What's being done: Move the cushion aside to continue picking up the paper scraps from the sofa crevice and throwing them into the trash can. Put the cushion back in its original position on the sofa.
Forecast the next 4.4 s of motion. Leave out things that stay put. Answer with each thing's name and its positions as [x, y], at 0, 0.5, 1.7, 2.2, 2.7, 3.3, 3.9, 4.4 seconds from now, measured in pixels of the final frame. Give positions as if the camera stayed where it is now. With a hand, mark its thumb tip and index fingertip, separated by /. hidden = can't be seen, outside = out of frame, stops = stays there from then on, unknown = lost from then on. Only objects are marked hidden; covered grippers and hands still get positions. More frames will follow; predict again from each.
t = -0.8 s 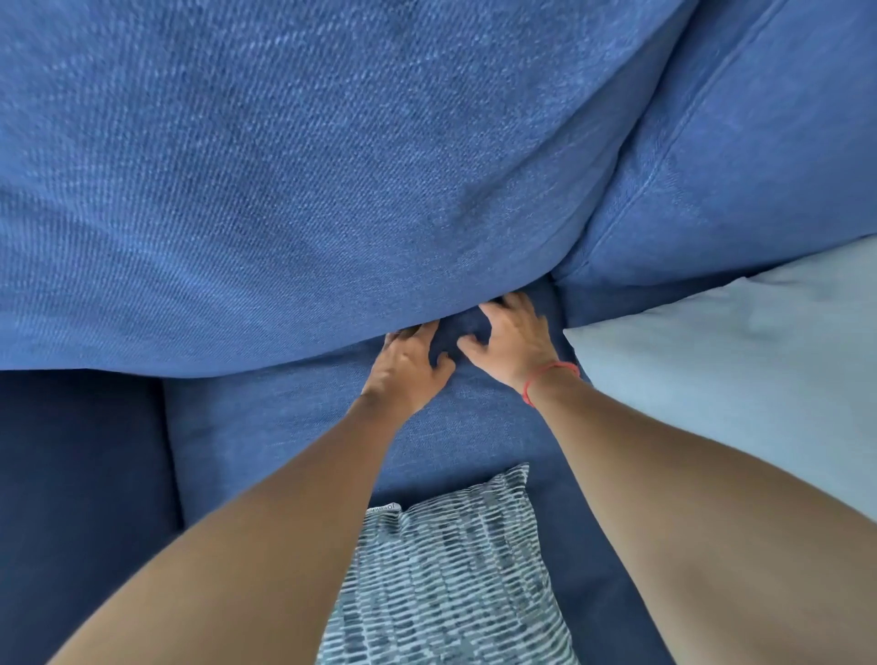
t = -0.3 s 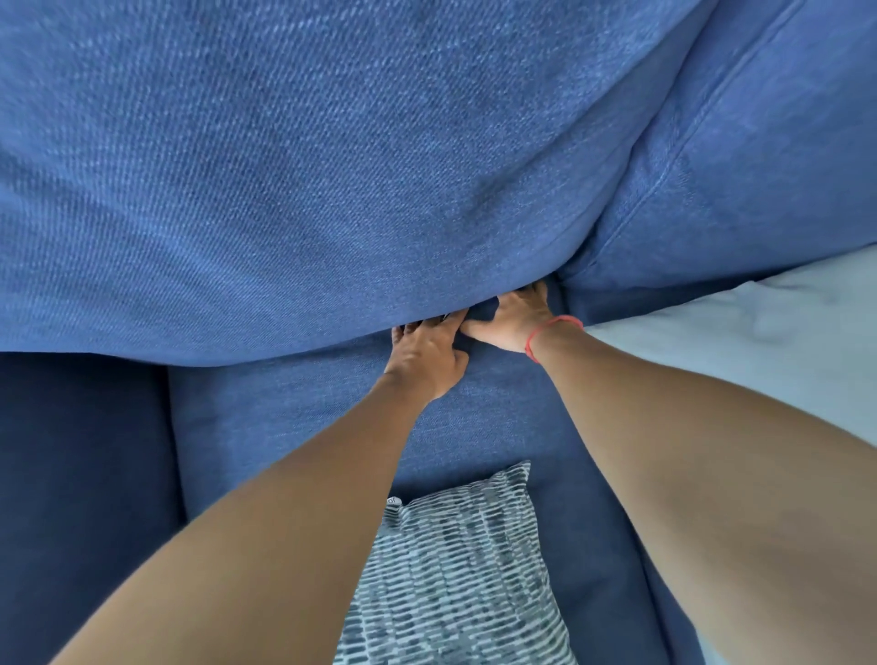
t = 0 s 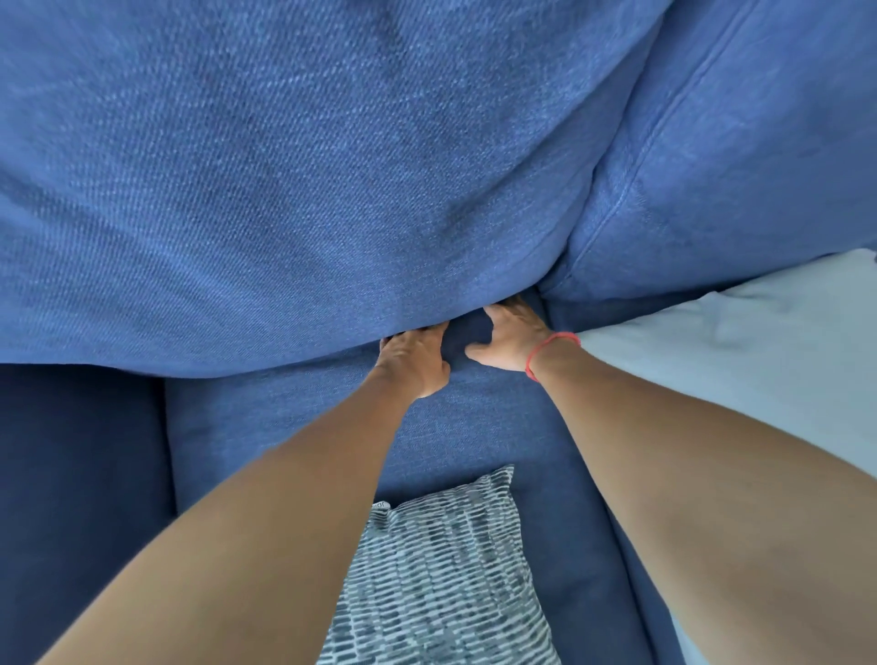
striped patterned cushion: [436, 587] [436, 587] [436, 587] [436, 587] [436, 587] [436, 587] [448, 629] [409, 529]
left hand: [443, 364]/[442, 309] [435, 368]/[453, 303] outside outside outside outside [302, 598]/[174, 609] [231, 500]/[183, 534]
right hand: [467, 348]/[480, 289] [502, 360]/[488, 306] outside outside outside outside/[42, 376] [384, 563]/[492, 515] [359, 481]/[416, 470]

